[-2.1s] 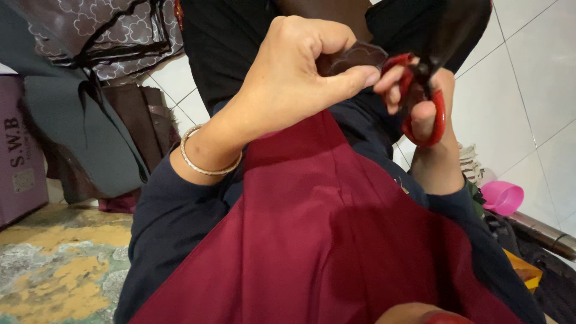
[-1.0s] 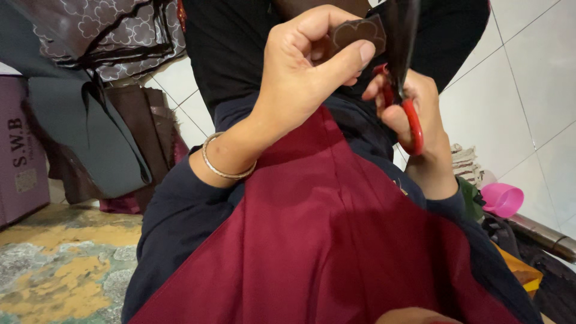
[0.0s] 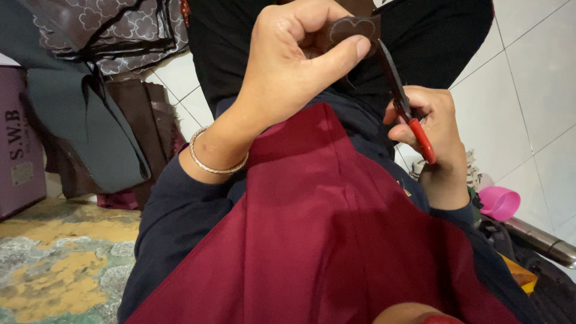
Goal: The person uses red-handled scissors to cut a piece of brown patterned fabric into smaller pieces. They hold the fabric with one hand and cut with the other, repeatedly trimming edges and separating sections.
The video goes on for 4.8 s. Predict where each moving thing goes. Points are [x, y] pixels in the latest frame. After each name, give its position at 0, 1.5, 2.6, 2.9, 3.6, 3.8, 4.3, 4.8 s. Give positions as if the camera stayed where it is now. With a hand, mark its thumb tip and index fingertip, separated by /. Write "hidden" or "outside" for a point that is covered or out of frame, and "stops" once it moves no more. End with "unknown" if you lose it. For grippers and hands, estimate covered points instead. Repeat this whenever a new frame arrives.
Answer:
red-handled scissors: [402, 106] [403, 95] [399, 93] [401, 92] [405, 92] [407, 93] [410, 93] [412, 94]
small brown flower cutout: [353, 35] [381, 55] [377, 56] [379, 56] [383, 58] [380, 60] [376, 56] [374, 55]
left hand: [363, 43]/[358, 40] [386, 60]/[377, 55] [383, 59]/[372, 57] [386, 59]/[373, 60] [392, 60]/[377, 60] [391, 61]/[377, 61] [387, 59]/[370, 58] [382, 62]/[365, 61]
right hand: [389, 140]/[394, 122] [409, 136]/[376, 105] [411, 125]/[380, 114] [424, 131]/[366, 101] [429, 130]/[380, 108] [429, 128]/[390, 111] [428, 125]/[401, 111] [430, 132]/[396, 106]

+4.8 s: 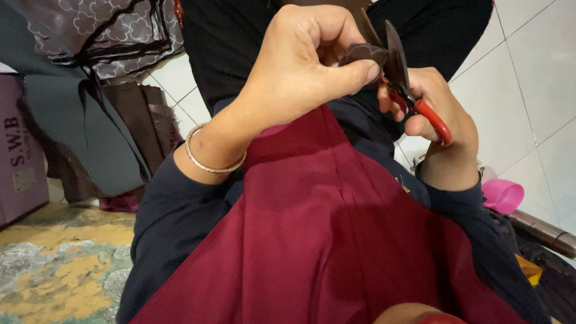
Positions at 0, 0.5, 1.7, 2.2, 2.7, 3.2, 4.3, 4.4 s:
red-handled scissors: [406, 95] [407, 95] [445, 40] [400, 80] [403, 83] [408, 91] [407, 100] [405, 101]
small brown flower cutout: [364, 59] [364, 58] [379, 40] [371, 43] [375, 45] [375, 52] [370, 62] [370, 64]
left hand: [372, 66]/[356, 65] [373, 67]/[355, 64] [383, 43]/[385, 33] [377, 50]/[375, 39] [382, 53]/[378, 46] [385, 57]/[379, 54] [381, 65]/[372, 62] [380, 68]/[371, 66]
right hand: [423, 134]/[391, 107] [417, 129]/[405, 110] [396, 56]/[387, 62] [404, 122]/[367, 86] [408, 123]/[380, 102] [413, 127]/[399, 111] [420, 134]/[390, 114] [426, 139]/[387, 117]

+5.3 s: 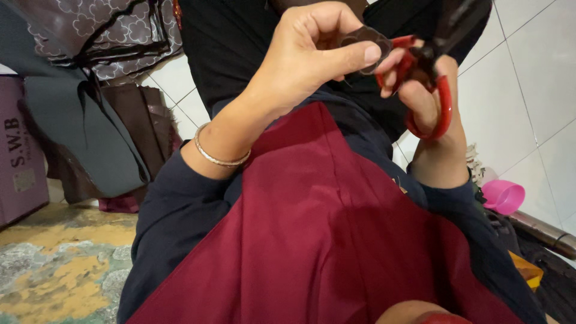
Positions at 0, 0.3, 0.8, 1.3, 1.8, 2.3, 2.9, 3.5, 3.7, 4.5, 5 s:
red-handled scissors: [428, 59] [439, 30] [431, 21] [414, 37] [386, 71] [382, 76] [386, 80] [388, 81] [388, 81] [393, 77] [394, 80]
small brown flower cutout: [366, 47] [376, 53] [372, 42] [358, 40] [352, 33] [352, 34] [350, 35] [349, 36] [348, 36] [347, 43] [344, 48]
left hand: [373, 51]/[370, 46] [374, 50]/[369, 53] [357, 35]/[365, 32] [365, 45]/[368, 29] [360, 43]/[361, 36] [359, 45]/[357, 46] [360, 46]/[354, 49] [359, 47]/[352, 49] [358, 46]/[350, 50] [353, 56]/[346, 54] [349, 61]/[340, 58]
right hand: [414, 88]/[392, 58] [397, 50]/[393, 62] [391, 37]/[387, 42] [375, 58]/[368, 61] [382, 108]/[362, 77] [378, 111]/[359, 86] [390, 108]/[372, 100] [387, 108]/[382, 104] [384, 107]/[384, 103] [392, 115]/[385, 99] [393, 117]/[390, 106]

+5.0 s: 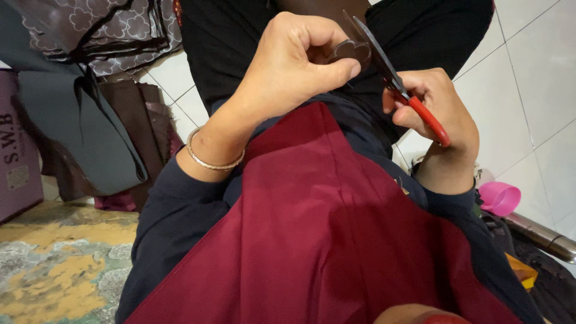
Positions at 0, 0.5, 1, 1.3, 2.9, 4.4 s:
red-handled scissors: [400, 86] [401, 88] [404, 58] [422, 32] [433, 48] [469, 66]
small brown flower cutout: [351, 54] [348, 58] [364, 48] [365, 45] hidden hidden
brown flower-patterned fabric sheet: [324, 8] [324, 8] [324, 8] [324, 8] [324, 8] [418, 29]
left hand: [356, 67]/[347, 64] [350, 70]/[340, 70] [366, 46]/[360, 41] [355, 38]/[353, 46] [299, 49]/outside [353, 43]/[358, 36]
right hand: [399, 124]/[394, 111] [404, 124]/[405, 115] [369, 70]/[375, 63] [386, 48]/[385, 53] [406, 61]/[398, 69] [426, 73]/[420, 38]

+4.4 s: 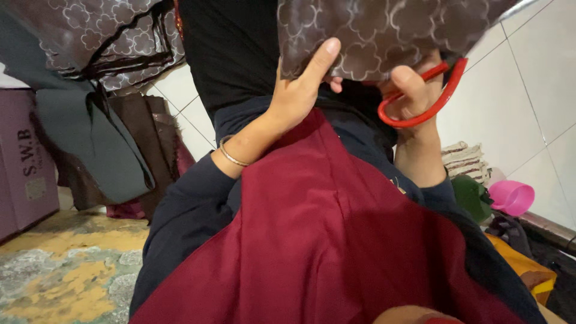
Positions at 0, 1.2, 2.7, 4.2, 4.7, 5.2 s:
red-handled scissors: [445, 65] [497, 47] [367, 110] [362, 111] [364, 110] [368, 112]
brown flower-patterned fabric sheet: [387, 31] [355, 45] [250, 43] [245, 61] [249, 57] [253, 54]
left hand: [330, 47]/[336, 40] [318, 86]/[332, 67] [323, 67]/[328, 51] [327, 69]/[345, 64] [327, 78]/[335, 58] [330, 88]/[337, 62]
right hand: [403, 74]/[397, 39] [414, 64]/[437, 28] [356, 138]/[360, 119] [354, 138]/[352, 128] [356, 136]/[352, 129] [360, 139]/[363, 130]

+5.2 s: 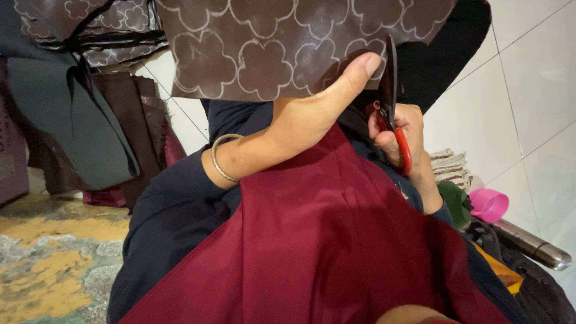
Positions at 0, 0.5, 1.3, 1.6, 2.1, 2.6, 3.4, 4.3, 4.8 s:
red-handled scissors: [390, 115] [397, 113] [415, 112] [424, 115] [426, 110] [427, 116] [429, 117] [425, 113] [416, 117]
brown flower-patterned fabric sheet: [295, 38] [307, 37] [369, 30] [387, 31] [398, 26] [402, 34] [410, 31] [413, 27] [407, 33]
left hand: [362, 85]/[373, 59] [359, 103]/[373, 71] [379, 74]/[372, 54] [377, 77]/[370, 40] [383, 66]/[376, 37] [377, 76]/[376, 56] [387, 73]/[389, 41] [392, 66]/[390, 30] [389, 73]/[387, 26]
right hand: [382, 142]/[378, 134] [389, 141]/[390, 132] [407, 144]/[409, 132] [414, 147]/[425, 133] [430, 145]/[426, 135] [432, 150]/[427, 141] [436, 150]/[429, 144] [426, 144]/[421, 144] [412, 143]/[416, 146]

